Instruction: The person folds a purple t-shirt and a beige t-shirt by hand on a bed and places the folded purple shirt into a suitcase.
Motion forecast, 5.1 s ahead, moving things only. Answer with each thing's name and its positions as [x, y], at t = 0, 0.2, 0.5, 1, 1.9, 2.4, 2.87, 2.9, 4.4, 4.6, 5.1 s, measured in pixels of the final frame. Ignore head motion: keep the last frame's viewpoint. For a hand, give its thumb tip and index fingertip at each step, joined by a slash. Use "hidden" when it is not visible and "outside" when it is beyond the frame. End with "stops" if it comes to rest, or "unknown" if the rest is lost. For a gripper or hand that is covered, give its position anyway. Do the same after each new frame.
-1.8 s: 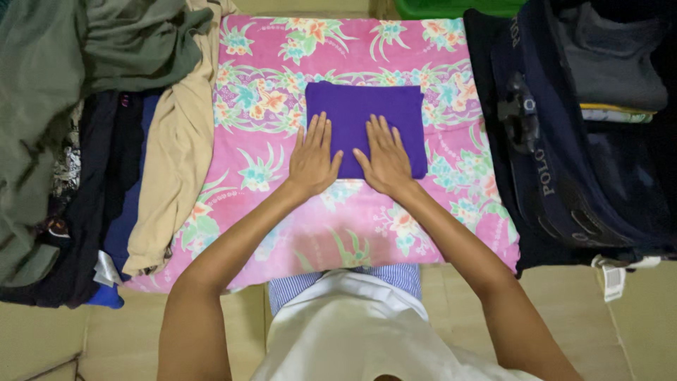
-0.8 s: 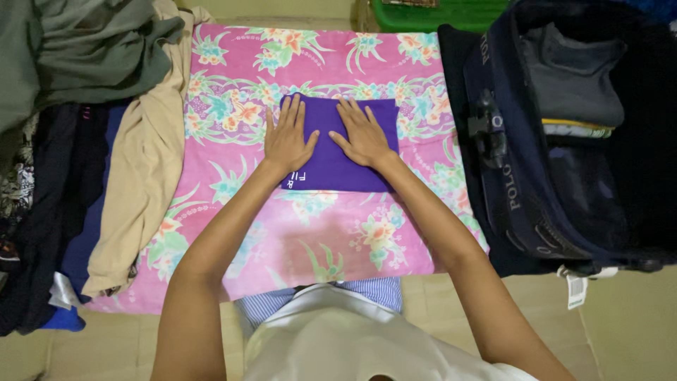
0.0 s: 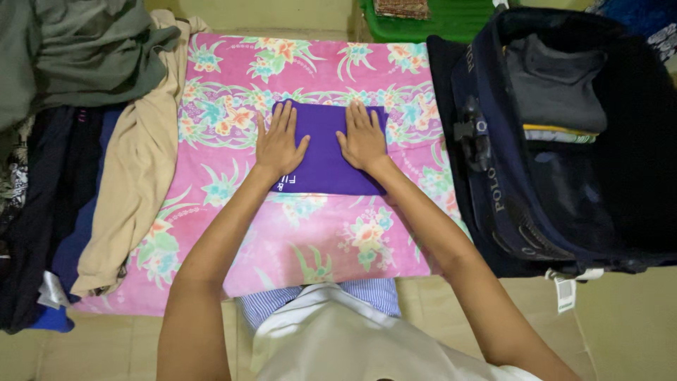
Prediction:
left hand: [308, 137]/[291, 107] [306, 136]/[289, 106] [308, 138]/[290, 107] [308, 138]/[291, 110] [334, 157]/[326, 127] [303, 181]/[289, 145] [322, 159]/[317, 135] [328, 156]/[327, 131] [353, 143]/[355, 132] [338, 138]/[350, 121] [331, 143]/[342, 111]
right hand: [336, 133]/[349, 105] [315, 137]/[322, 109] [313, 136]/[321, 109] [312, 137]/[318, 111] [345, 152]/[355, 125] [364, 177]/[378, 148] [369, 181]/[384, 161] [370, 181]/[383, 162] [350, 191]/[351, 165] [363, 166]/[360, 152] [350, 148]/[344, 141]

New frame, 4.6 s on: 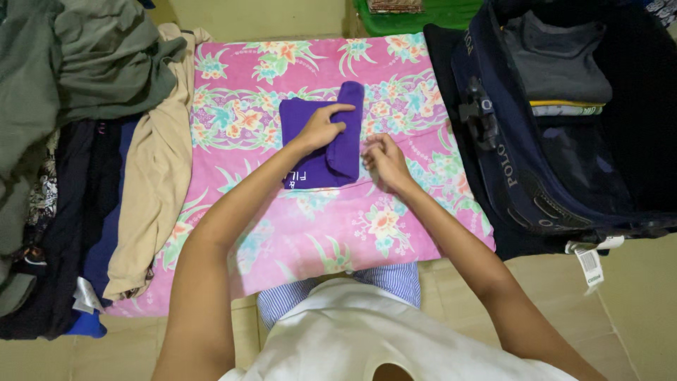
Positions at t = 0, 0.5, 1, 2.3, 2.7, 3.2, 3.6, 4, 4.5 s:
purple t-shirt: [329, 144] [328, 141] [327, 129] [333, 142] [336, 138] [331, 134] [331, 134] [331, 134] [338, 135]
left hand: [343, 127]/[353, 110] [337, 132]/[345, 99] [321, 128]/[332, 86] [274, 113]/[268, 96] [291, 101]/[284, 100] [321, 150]/[309, 119] [312, 160]/[292, 127] [314, 158]/[292, 125] [298, 95]/[284, 83]
right hand: [371, 152]/[366, 139] [355, 137]/[349, 130] [348, 121]/[336, 122] [378, 104]/[373, 103] [381, 94]/[379, 89] [338, 143]/[342, 112] [339, 170]/[339, 137] [361, 128]/[367, 98] [374, 90]/[379, 84]

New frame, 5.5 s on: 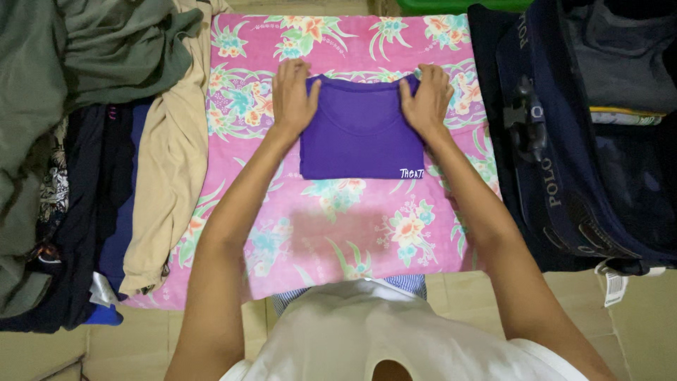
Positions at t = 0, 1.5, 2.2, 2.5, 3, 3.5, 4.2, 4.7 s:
left hand: [318, 83]/[309, 68] [340, 139]/[326, 109] [314, 165]/[289, 134] [309, 176]/[298, 162] [307, 173]/[298, 162] [307, 177]/[301, 168] [303, 175]/[303, 170] [313, 160]/[294, 139]
right hand: [404, 83]/[420, 71] [372, 149]/[378, 118] [400, 164]/[417, 130] [410, 165]/[423, 146] [410, 162]/[421, 153] [420, 158]/[427, 151] [419, 167]/[419, 164] [400, 152]/[418, 132]

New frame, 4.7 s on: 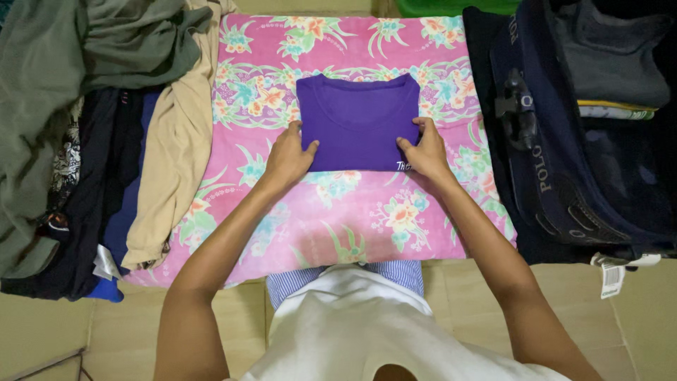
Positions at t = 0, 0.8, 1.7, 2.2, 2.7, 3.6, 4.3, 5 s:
purple t-shirt: [359, 124] [362, 131] [370, 150] [391, 154] [425, 165] [483, 159] [549, 122] [624, 102]
left hand: [316, 141]/[299, 122] [314, 142]/[308, 110] [316, 171]/[320, 123] [332, 177]/[337, 127] [367, 180]/[376, 129] [420, 162]/[443, 106] [475, 122]/[510, 57] [549, 103]/[590, 34]
right hand: [399, 140]/[416, 122] [409, 140]/[412, 109] [418, 173]/[422, 123] [443, 181]/[449, 128] [482, 200]/[491, 146] [551, 211]/[579, 148] [624, 183]/outside outside

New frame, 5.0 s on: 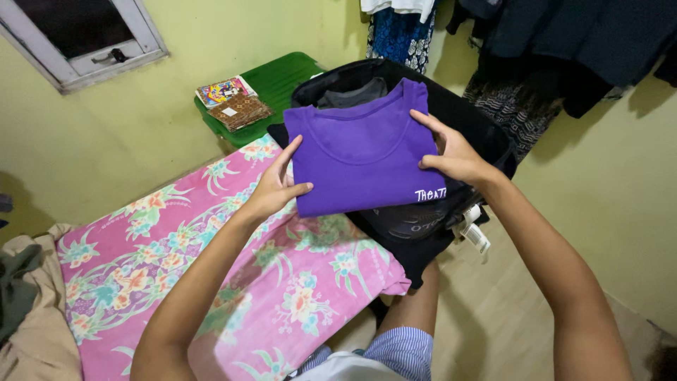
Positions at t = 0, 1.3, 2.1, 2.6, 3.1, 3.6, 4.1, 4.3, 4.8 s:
purple t-shirt: [365, 153] [408, 97] [382, 92] [379, 102] [369, 102] stops
left hand: [312, 189]/[302, 137] [366, 121]/[366, 92] [340, 109]/[346, 84] [334, 109]/[342, 92] [337, 113]/[338, 96] [350, 121]/[333, 100] [354, 125]/[336, 100] [355, 122]/[346, 104] [354, 128]/[354, 123]
right hand: [421, 166]/[409, 112] [447, 85]/[426, 56] [413, 83]/[397, 59] [412, 92]/[393, 74] [404, 97]/[392, 77] [386, 85]/[383, 72] [404, 96]/[400, 88] [410, 95]/[408, 95] [416, 103]/[415, 103]

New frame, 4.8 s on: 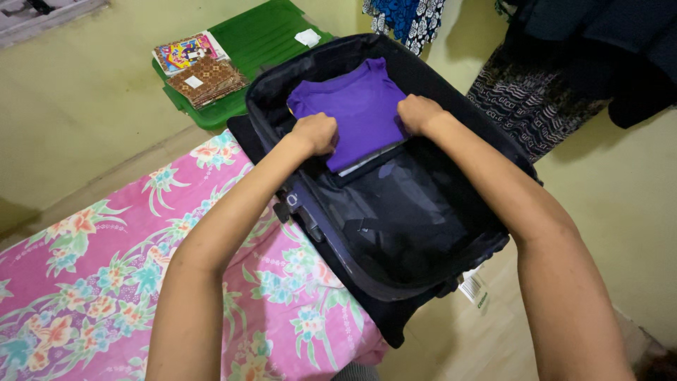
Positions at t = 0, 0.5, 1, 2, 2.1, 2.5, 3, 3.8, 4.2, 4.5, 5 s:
left hand: [330, 151]/[330, 145] [337, 140]/[338, 137] [347, 150]/[346, 144] [268, 198]/[265, 198] [256, 210]/[252, 209] [205, 277]/[207, 273] [143, 336]/[153, 327] [141, 366]/[143, 357] [144, 364]/[143, 356] [137, 372]/[137, 364] outside
right hand: [410, 119]/[409, 117] [402, 129]/[410, 125] [402, 149]/[414, 147] [338, 214]/[353, 212] [314, 233]/[332, 232] [254, 282]/[258, 271] [242, 294]/[245, 282] [242, 300]/[241, 292] [234, 311]/[228, 295] [234, 319]/[222, 304] [210, 333]/[199, 321]

